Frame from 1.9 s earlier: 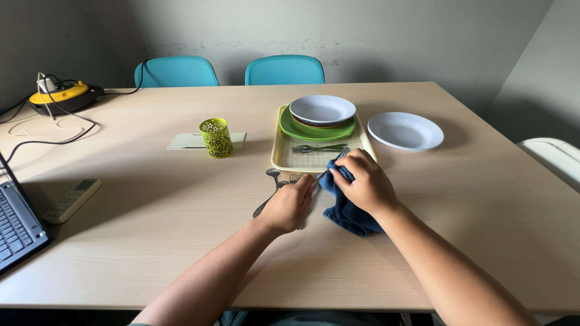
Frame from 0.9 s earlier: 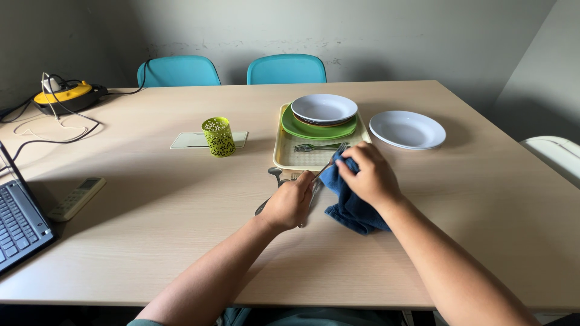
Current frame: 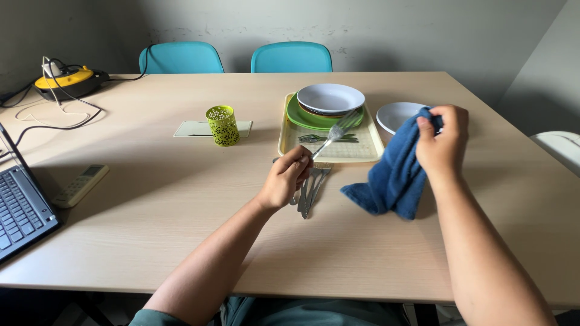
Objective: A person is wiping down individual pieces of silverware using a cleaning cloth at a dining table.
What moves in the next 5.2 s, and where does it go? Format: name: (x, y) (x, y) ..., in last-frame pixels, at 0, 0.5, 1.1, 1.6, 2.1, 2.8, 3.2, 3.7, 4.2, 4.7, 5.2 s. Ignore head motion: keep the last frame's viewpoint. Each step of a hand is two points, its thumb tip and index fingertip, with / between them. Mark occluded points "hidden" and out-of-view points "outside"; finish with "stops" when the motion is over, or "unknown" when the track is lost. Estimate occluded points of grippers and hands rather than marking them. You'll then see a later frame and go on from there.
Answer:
metal fork: (324, 146) (323, 145) (334, 161) (334, 161) (336, 161) (335, 162) (337, 163) (338, 165) (338, 165) (333, 168) (337, 165)
blue cleaning cloth: (397, 174) (387, 168) (357, 182) (356, 183) (361, 187) (354, 188) (356, 188) (356, 188) (354, 191) (348, 193) (362, 191)
left hand: (303, 159)/(312, 165) (303, 159)/(316, 165) (318, 175)/(324, 174) (322, 178)/(325, 176) (322, 178)/(328, 176) (321, 170)/(329, 169) (322, 178)/(327, 172) (322, 179)/(328, 171) (321, 177)/(326, 172) (319, 172)/(325, 173) (320, 171)/(324, 172)
right hand: (416, 118)/(428, 114) (399, 117)/(408, 117) (349, 148)/(352, 143) (344, 154)/(342, 149) (350, 152)/(348, 148) (345, 149)/(341, 146) (352, 149)/(344, 148) (358, 152)/(349, 147) (349, 161)/(348, 156) (336, 167)/(339, 158) (356, 157)/(361, 150)

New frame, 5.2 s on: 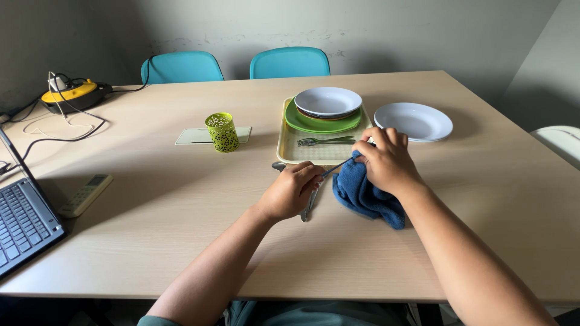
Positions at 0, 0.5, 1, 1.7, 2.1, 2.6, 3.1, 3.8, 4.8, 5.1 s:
metal fork: (335, 168) (325, 172) (335, 168) (334, 168) (320, 157) (329, 164) stops
blue cleaning cloth: (362, 193) (343, 197) (364, 194) (366, 188) (363, 187) (351, 182) (359, 190) (359, 189) (357, 197) (356, 194)
left hand: (319, 174)/(324, 174) (317, 174)/(323, 174) (316, 179)/(319, 176) (318, 178)/(319, 188) (310, 169)/(312, 177) (321, 179)/(324, 184) (322, 179)/(326, 186) (320, 178)/(322, 187) stops
right hand: (356, 159)/(360, 152) (324, 175)/(328, 168) (353, 161)/(362, 156) (364, 144)/(367, 136) (360, 142)/(365, 138) (339, 162)/(338, 146) (356, 150)/(363, 147) (354, 150)/(351, 143) (344, 157)/(343, 153) (346, 155)/(346, 151)

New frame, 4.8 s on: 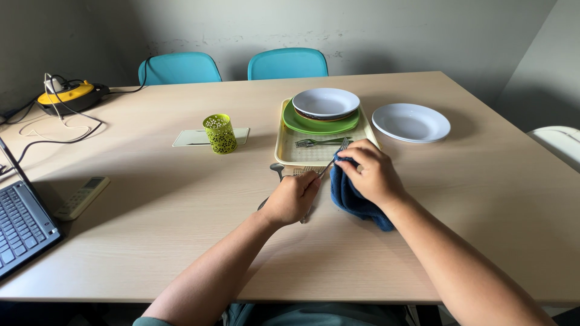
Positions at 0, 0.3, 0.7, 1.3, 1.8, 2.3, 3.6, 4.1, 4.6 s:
metal fork: (328, 166) (327, 166) (327, 167) (325, 169) (317, 148) (317, 150) (318, 154) (330, 168) (330, 165)
blue cleaning cloth: (353, 197) (352, 194) (351, 197) (350, 197) (380, 183) (377, 185) (375, 187) (361, 188) (354, 190)
left hand: (317, 183)/(317, 191) (316, 183)/(316, 192) (317, 184)/(317, 193) (315, 184)/(313, 193) (302, 165)/(310, 174) (304, 164)/(311, 173) (299, 166)/(303, 168) (318, 184)/(320, 178) (316, 184)/(319, 179)
right hand: (341, 158)/(339, 154) (342, 156)/(342, 152) (339, 162)/(339, 156) (335, 163)/(334, 158) (382, 134)/(388, 129) (378, 138)/(381, 132) (373, 140)/(374, 134) (357, 145)/(356, 143) (346, 151)/(345, 148)

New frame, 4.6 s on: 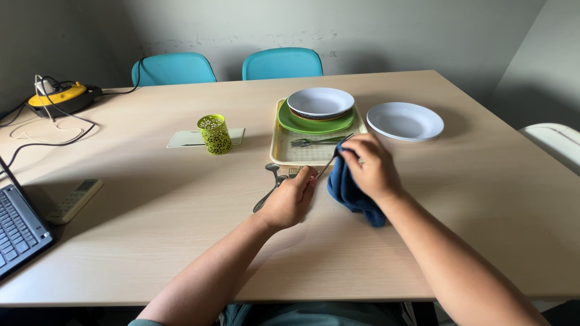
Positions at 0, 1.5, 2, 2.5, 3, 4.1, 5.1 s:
metal fork: (327, 164) (311, 147) (322, 164) (320, 168) (327, 162) (325, 164) (323, 170)
blue cleaning cloth: (351, 188) (355, 186) (348, 192) (339, 195) (356, 184) (351, 191) (347, 196)
left hand: (314, 183)/(317, 178) (293, 166)/(304, 161) (314, 180)/(320, 172) (316, 184)/(320, 175) (316, 184)/(321, 176) (314, 186)/(318, 182) (315, 189)/(318, 185)
right hand: (343, 150)/(342, 146) (354, 143)/(357, 137) (338, 153)/(338, 150) (329, 161)/(326, 158) (356, 139)/(359, 136) (345, 152)/(347, 148) (339, 159)/(341, 154)

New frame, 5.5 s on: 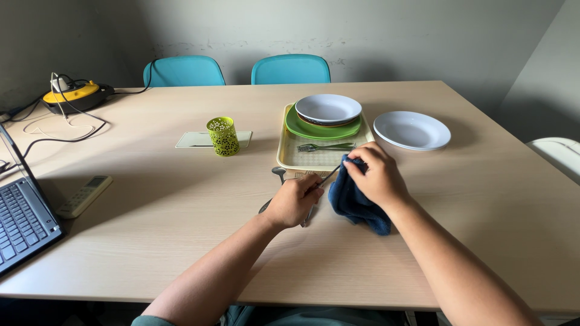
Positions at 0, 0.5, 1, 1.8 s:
left hand: (319, 193)/(323, 189) (319, 192)/(322, 189) (318, 188)/(321, 188) (313, 186)/(314, 179)
right hand: (348, 161)/(350, 157) (345, 164)/(347, 160) (342, 164)/(343, 159) (333, 179)/(337, 179)

